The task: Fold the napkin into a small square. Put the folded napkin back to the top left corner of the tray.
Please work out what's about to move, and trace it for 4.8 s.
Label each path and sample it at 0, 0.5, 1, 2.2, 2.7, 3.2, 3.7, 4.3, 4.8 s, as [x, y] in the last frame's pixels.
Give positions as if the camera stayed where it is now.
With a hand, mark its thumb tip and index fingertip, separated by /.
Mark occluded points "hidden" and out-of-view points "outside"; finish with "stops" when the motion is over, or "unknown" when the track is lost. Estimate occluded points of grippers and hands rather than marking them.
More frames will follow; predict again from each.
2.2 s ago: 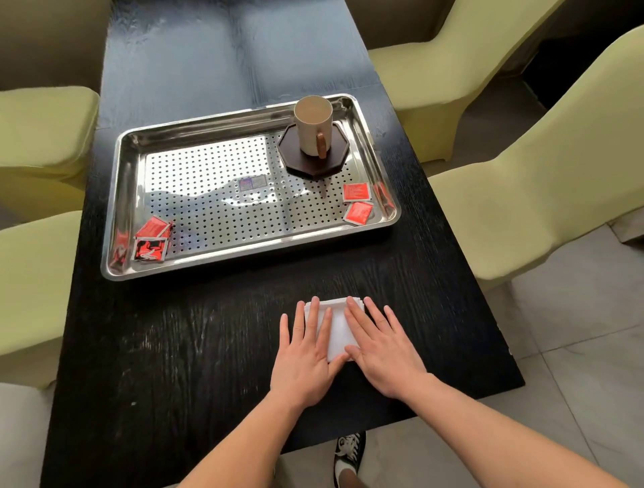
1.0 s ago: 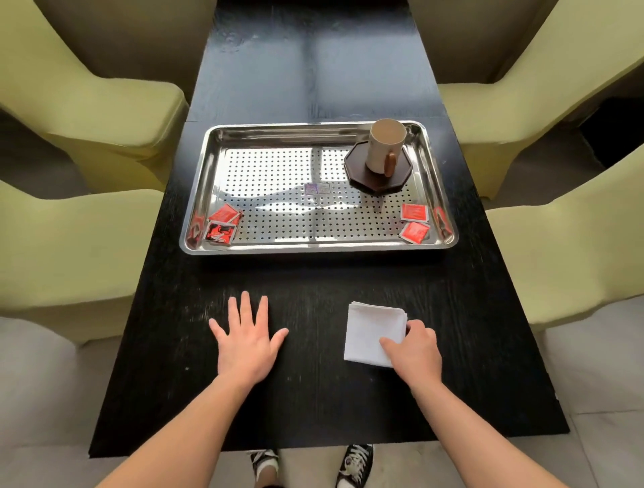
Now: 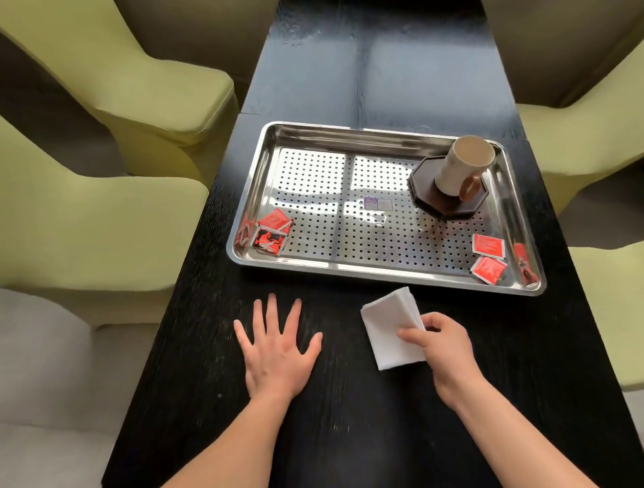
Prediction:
white folded napkin: [393, 328] [359, 256] [312, 167] [301, 231] stops
perforated steel tray: [382, 205] [382, 205] [382, 205] [382, 205] [384, 204] [389, 205] [386, 223] [384, 259] [385, 279]
left hand: [315, 332]/[292, 302] [316, 335]/[293, 306] [315, 340]/[295, 307] [315, 338]/[294, 310] [292, 266]/[287, 275] [293, 270]/[297, 274] [283, 290]/[285, 291] [276, 347]/[283, 350] [267, 372]/[273, 371]
right hand: [398, 332]/[404, 328] [371, 263]/[378, 249] [322, 176]/[328, 170] [372, 261]/[371, 250] [396, 284]/[395, 279] [407, 282]/[403, 284] [401, 307]/[395, 305] [407, 355]/[398, 343] [400, 383]/[390, 368]

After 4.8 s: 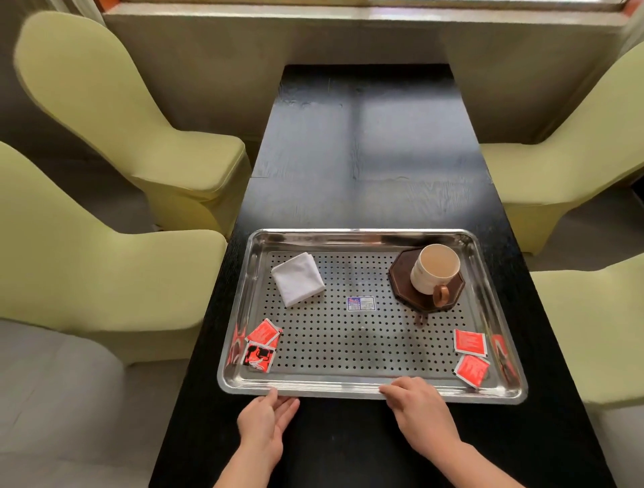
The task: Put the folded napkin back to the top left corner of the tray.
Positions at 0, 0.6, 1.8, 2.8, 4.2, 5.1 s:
white folded napkin: [298, 279] [298, 279] [298, 279] [298, 279] [296, 276] [276, 258]
red and black sugar packet: [260, 357] hidden [338, 370] stops
red and black sugar packet: [265, 333] [267, 333] [347, 354] stops
red and black sugar packet: [470, 342] [470, 342] [470, 342] [411, 349] [365, 365] [365, 365]
left hand: [276, 391]/[281, 391] [275, 351]/[266, 325] [331, 369]/[334, 342] [335, 371]/[341, 352] [304, 344]/[283, 308] [304, 345]/[283, 309]
right hand: [384, 397]/[377, 385] [439, 373]/[444, 353] [423, 351]/[419, 331] [407, 370]/[407, 347] [312, 280]/[325, 283] [296, 264]/[297, 269]

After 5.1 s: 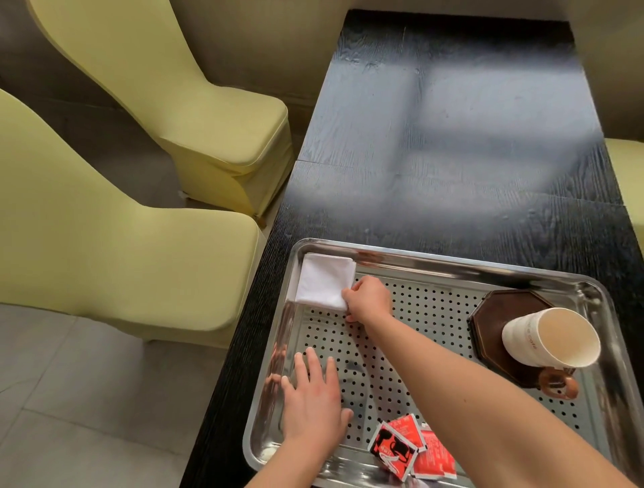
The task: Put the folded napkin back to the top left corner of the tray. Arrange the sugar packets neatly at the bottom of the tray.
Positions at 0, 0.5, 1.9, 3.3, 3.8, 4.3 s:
beige mug with brown handle: [550, 339] [550, 339] [550, 339] [553, 329] [566, 327] [567, 325]
octagonal wooden coaster: [521, 338] [521, 338] [521, 338] [524, 340] [532, 337] [534, 335]
left hand: [351, 405]/[328, 350] [350, 400]/[330, 350] [345, 327]/[338, 293] [502, 356]/[498, 336] [512, 356]/[526, 341] [523, 354]/[532, 337]
right hand: [349, 291]/[349, 297] [350, 305]/[347, 297] [375, 316]/[361, 285] [555, 362]/[552, 389] [585, 375]/[573, 371] [573, 383]/[576, 372]

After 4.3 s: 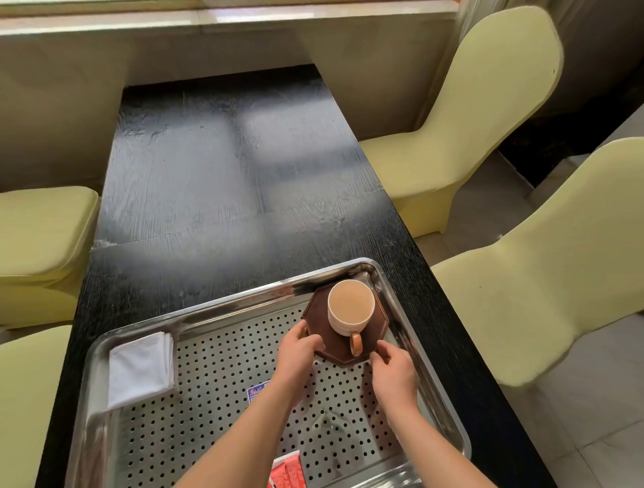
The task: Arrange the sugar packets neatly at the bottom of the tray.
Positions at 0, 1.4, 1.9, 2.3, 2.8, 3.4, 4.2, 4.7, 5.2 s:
red and black sugar packet: [256, 481] [256, 481] [254, 484] outside outside outside outside outside [241, 481]
red and black sugar packet: [286, 473] [286, 473] outside outside [257, 470] [261, 487] hidden hidden hidden
left hand: [321, 351]/[328, 331] [261, 403]/[263, 374] outside/[231, 479] outside/[228, 486] outside outside outside outside outside
right hand: [375, 351]/[380, 338] [368, 373]/[368, 378] outside/[266, 471] [259, 485]/[253, 461] [264, 480]/[270, 482] outside/[236, 478] outside/[244, 473] outside outside/[263, 470]

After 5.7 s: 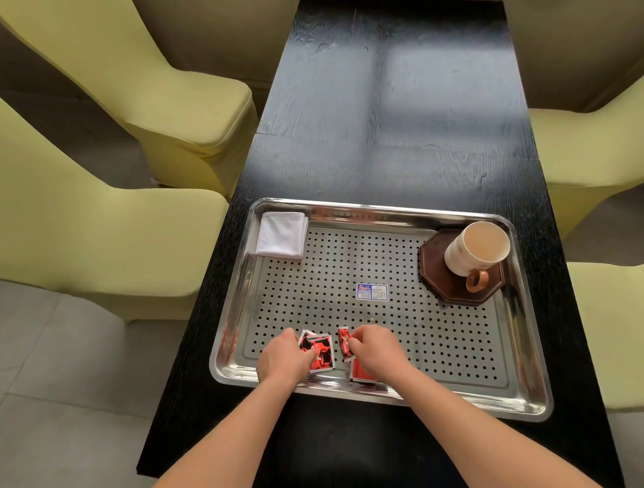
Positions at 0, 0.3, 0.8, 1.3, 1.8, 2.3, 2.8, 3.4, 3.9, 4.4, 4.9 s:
red and black sugar packet: [345, 343] [345, 348] [337, 358] stops
red and black sugar packet: [362, 371] [362, 371] [362, 371] [362, 371] [382, 371] [384, 375] [371, 372] [362, 370] [359, 369] [360, 370] [347, 368]
red and black sugar packet: hidden hidden [362, 358] [366, 343] [357, 360] [357, 360] [352, 360] [350, 360] [346, 358] [348, 359] [341, 357]
left hand: [314, 345]/[297, 343] [316, 342]/[295, 337] [315, 343]/[298, 342] [314, 344]/[299, 342] [314, 346]/[300, 341] [315, 346]/[301, 342] [320, 350]/[310, 339] [328, 352]/[316, 339] [323, 348]/[321, 350] [319, 351]/[316, 336] [321, 353]/[320, 340]
right hand: [354, 338]/[354, 348] [352, 338]/[353, 332] [362, 369]/[356, 340] [365, 342]/[369, 342] [373, 366]/[374, 342] [368, 378]/[379, 365] [367, 368]/[367, 362] [357, 373]/[352, 335] [359, 358]/[369, 336] [352, 360]/[363, 333] [339, 356]/[353, 332]

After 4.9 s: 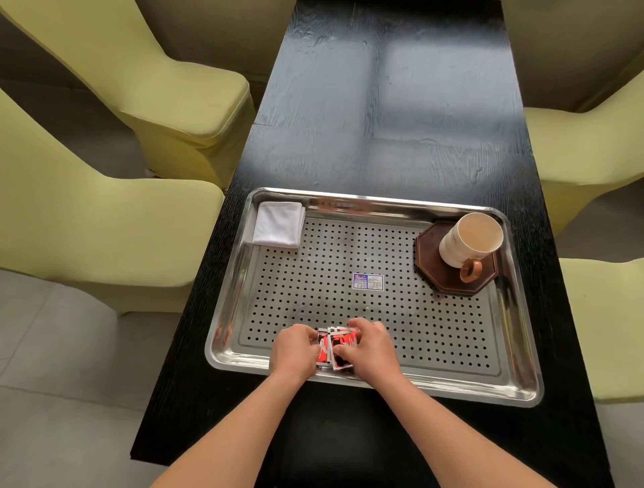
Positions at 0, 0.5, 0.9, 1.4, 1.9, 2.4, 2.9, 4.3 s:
red and black sugar packet: [344, 349] [342, 350] [337, 349] [338, 350] [339, 348] [346, 350] [381, 348] hidden
red and black sugar packet: [337, 345] [335, 346] hidden hidden hidden hidden [368, 349] hidden
right hand: [335, 344]/[349, 320] [332, 346]/[349, 323] [329, 344]/[341, 325] [339, 345]/[347, 341] [335, 344]/[352, 318] [338, 349]/[340, 330] [376, 350]/[386, 334] [332, 345]/[336, 327]

